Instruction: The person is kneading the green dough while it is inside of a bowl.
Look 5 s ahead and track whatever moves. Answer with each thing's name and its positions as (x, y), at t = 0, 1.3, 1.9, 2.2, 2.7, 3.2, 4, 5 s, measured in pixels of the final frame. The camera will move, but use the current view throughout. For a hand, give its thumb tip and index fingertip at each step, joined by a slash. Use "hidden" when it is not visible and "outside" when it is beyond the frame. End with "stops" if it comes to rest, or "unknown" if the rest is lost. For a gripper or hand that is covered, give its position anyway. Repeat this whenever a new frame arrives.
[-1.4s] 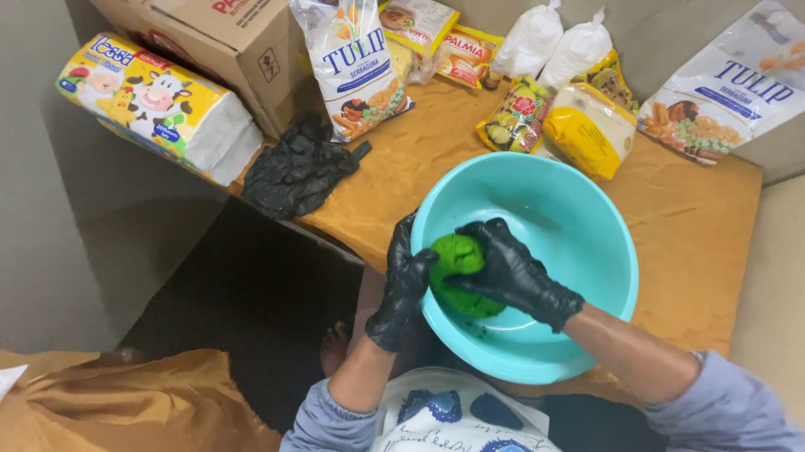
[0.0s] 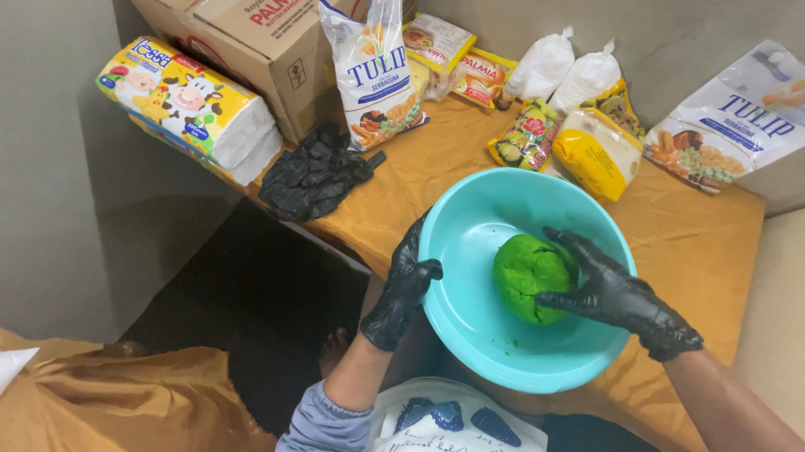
green dough: (533, 279) (541, 279) (465, 290) (479, 240) (469, 308) (540, 282) (468, 250) (510, 239)
right hand: (538, 306)/(545, 228) (534, 319)/(532, 242) (465, 312)/(462, 258) (477, 234)/(494, 199) (467, 325)/(452, 267) (552, 321)/(550, 245) (453, 272)/(457, 212) (512, 268)/(491, 219)

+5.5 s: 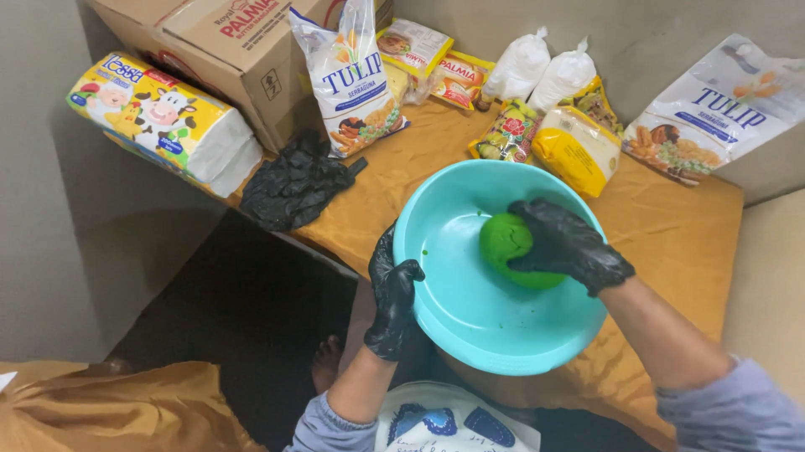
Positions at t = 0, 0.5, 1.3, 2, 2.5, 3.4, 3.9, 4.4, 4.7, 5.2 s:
green dough: (519, 251) (452, 289) (497, 234) (516, 318) (464, 285) (496, 332) (527, 287) (461, 257) (478, 313) (467, 335)
turquoise plastic bowl: (502, 266) (506, 271) (517, 275) (517, 286) (526, 291) (515, 289) (522, 289) (521, 283) (515, 285) (484, 295)
left hand: (423, 265)/(409, 219) (425, 266)/(410, 220) (435, 284)/(410, 220) (431, 270)/(407, 218) (437, 278)/(422, 216) (433, 266)/(425, 215) (444, 282)/(421, 225) (431, 273)/(420, 212) (421, 269)/(415, 213) (455, 361)/(487, 305)
right hand: (506, 265)/(508, 207) (438, 294)/(444, 240) (476, 215)/(489, 190) (553, 338)/(517, 304) (463, 296)/(444, 269) (497, 334)/(480, 313) (520, 332)/(530, 259) (461, 289)/(451, 236) (497, 343)/(480, 323) (569, 321)/(593, 266)

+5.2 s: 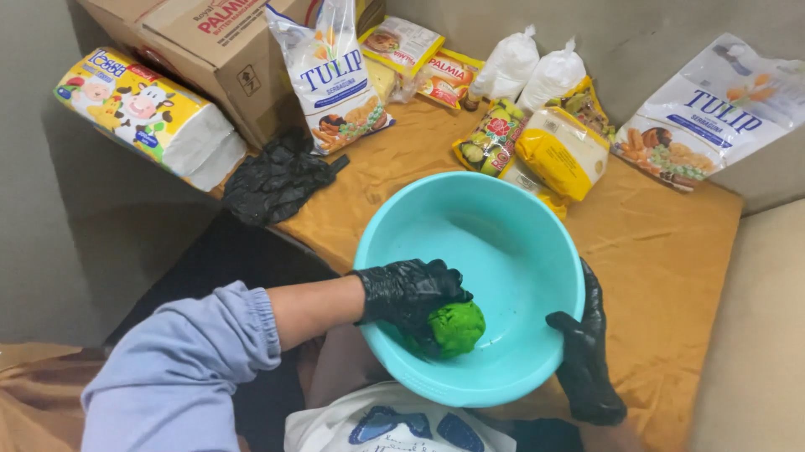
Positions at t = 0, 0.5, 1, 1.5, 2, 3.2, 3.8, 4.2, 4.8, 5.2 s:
green dough: (449, 326) (515, 294) (492, 262) (496, 238) (462, 290) (466, 287) (451, 304) (478, 274) (455, 342) (476, 309)
turquoise plastic bowl: (469, 288) (476, 274) (478, 276) (475, 271) (472, 273) (472, 274) (468, 282) (477, 278) (452, 302) (455, 291)
left hand: (434, 351)/(472, 298) (553, 295)/(520, 271) (479, 312)/(483, 266) (523, 272)/(523, 197) (493, 355)/(492, 326) (495, 321)/(483, 285) (527, 324)/(498, 310) (530, 251)/(498, 257) (505, 363)/(495, 326) (531, 275)/(502, 273)
right hand: (550, 317)/(581, 264) (552, 324)/(578, 278) (556, 311)/(582, 263) (554, 315)/(568, 270) (554, 311)/(570, 268) (555, 316)/(562, 284) (550, 323)/(556, 302) (561, 324)/(567, 296) (542, 327)/(557, 309) (543, 320)/(554, 297)

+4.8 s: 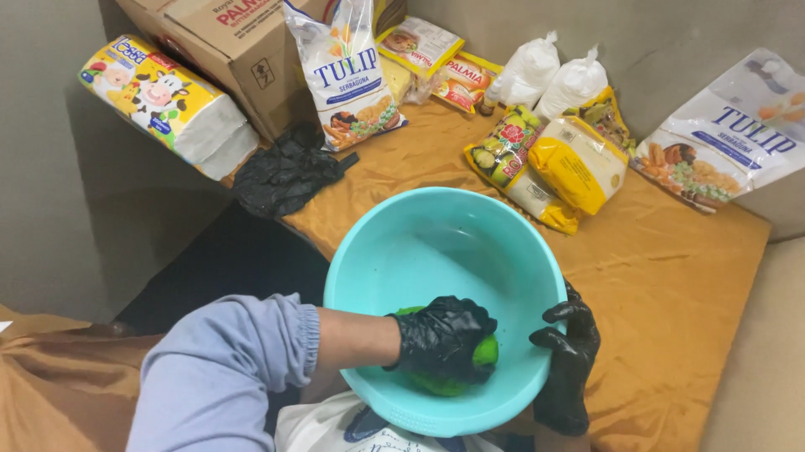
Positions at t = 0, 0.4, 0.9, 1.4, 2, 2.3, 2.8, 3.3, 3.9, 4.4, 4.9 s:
green dough: (445, 350) (470, 319) (457, 328) (468, 337) (455, 286) (409, 331) (397, 348) (465, 291) (432, 356) (501, 301) (461, 288)
turquoise plastic bowl: (445, 310) (449, 299) (457, 288) (445, 312) (454, 301) (448, 321) (446, 359) (471, 341) (487, 335) (503, 326) (504, 322)
left hand: (495, 376)/(488, 337) (529, 288)/(499, 284) (481, 365)/(470, 315) (509, 352)/(500, 337) (514, 285)/(484, 279) (406, 271)/(406, 229) (362, 294)/(395, 246) (401, 297)/(415, 237) (407, 284)/(418, 228) (414, 291)/(407, 240) (416, 291)/(416, 230)
right hand: (535, 342)/(551, 325) (536, 335)/(550, 312) (544, 331)/(552, 303) (534, 338)/(554, 324) (543, 332)/(557, 315) (538, 328)/(555, 292) (414, 391)/(400, 333) (478, 297)/(484, 243) (437, 386)/(415, 324) (509, 336)/(506, 275) (438, 289)/(440, 236)

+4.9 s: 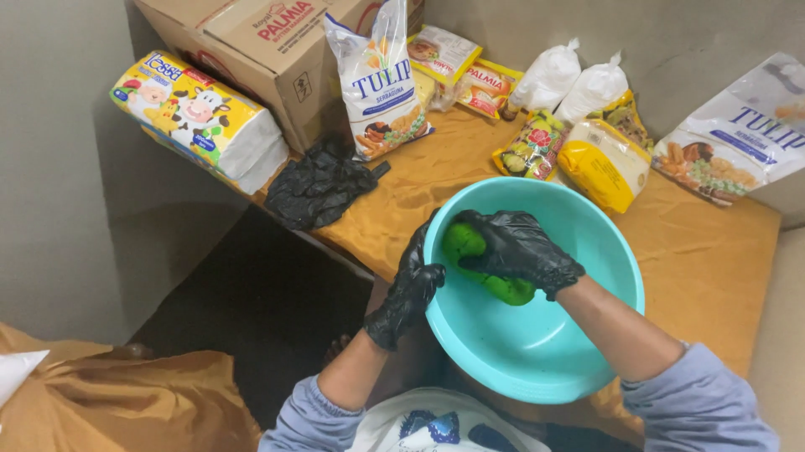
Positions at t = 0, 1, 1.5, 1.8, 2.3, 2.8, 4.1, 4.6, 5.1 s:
green dough: (488, 261) (534, 247) (496, 304) (548, 286) (514, 243) (494, 308) (518, 292) (499, 254) (525, 239)
turquoise plastic bowl: (533, 289) (536, 282) (535, 280) (537, 278) (538, 278) (531, 279) (539, 270) stops
left hand: (447, 266)/(442, 209) (449, 270)/(445, 218) (451, 251)/(444, 206) (454, 259)/(449, 203) (453, 261)/(449, 203) (443, 256)/(437, 207) (461, 253)/(450, 204) (452, 258)/(443, 205) (449, 260)/(441, 199)
right hand: (463, 266)/(461, 216) (517, 273)/(532, 204) (477, 340)/(467, 287) (568, 294)/(560, 257) (499, 245)/(520, 204) (478, 347)/(461, 277) (495, 285)/(520, 254) (502, 235)/(516, 212) (510, 229)/(538, 190)

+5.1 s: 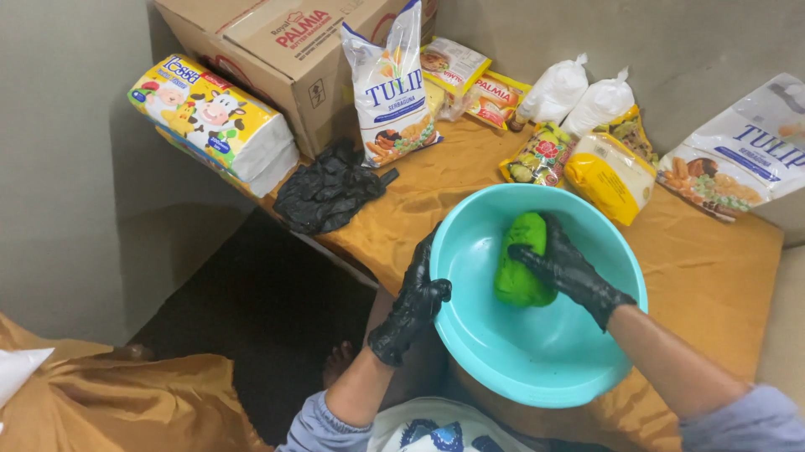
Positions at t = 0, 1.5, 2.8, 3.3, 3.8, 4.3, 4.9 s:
green dough: (526, 260) (475, 244) (493, 319) (516, 250) (517, 252) (512, 324) (550, 260)
left hand: (448, 280)/(441, 217) (448, 271)/(439, 220) (459, 277)/(450, 224) (461, 271)/(449, 217) (456, 275)/(446, 217) (456, 275)/(446, 227) (461, 283)/(454, 230)
right hand: (510, 249)/(539, 210) (463, 257)/(462, 219) (488, 335)/(515, 304) (527, 225)/(547, 248) (496, 258)/(502, 203) (513, 344)/(494, 284) (528, 259)/(552, 212)

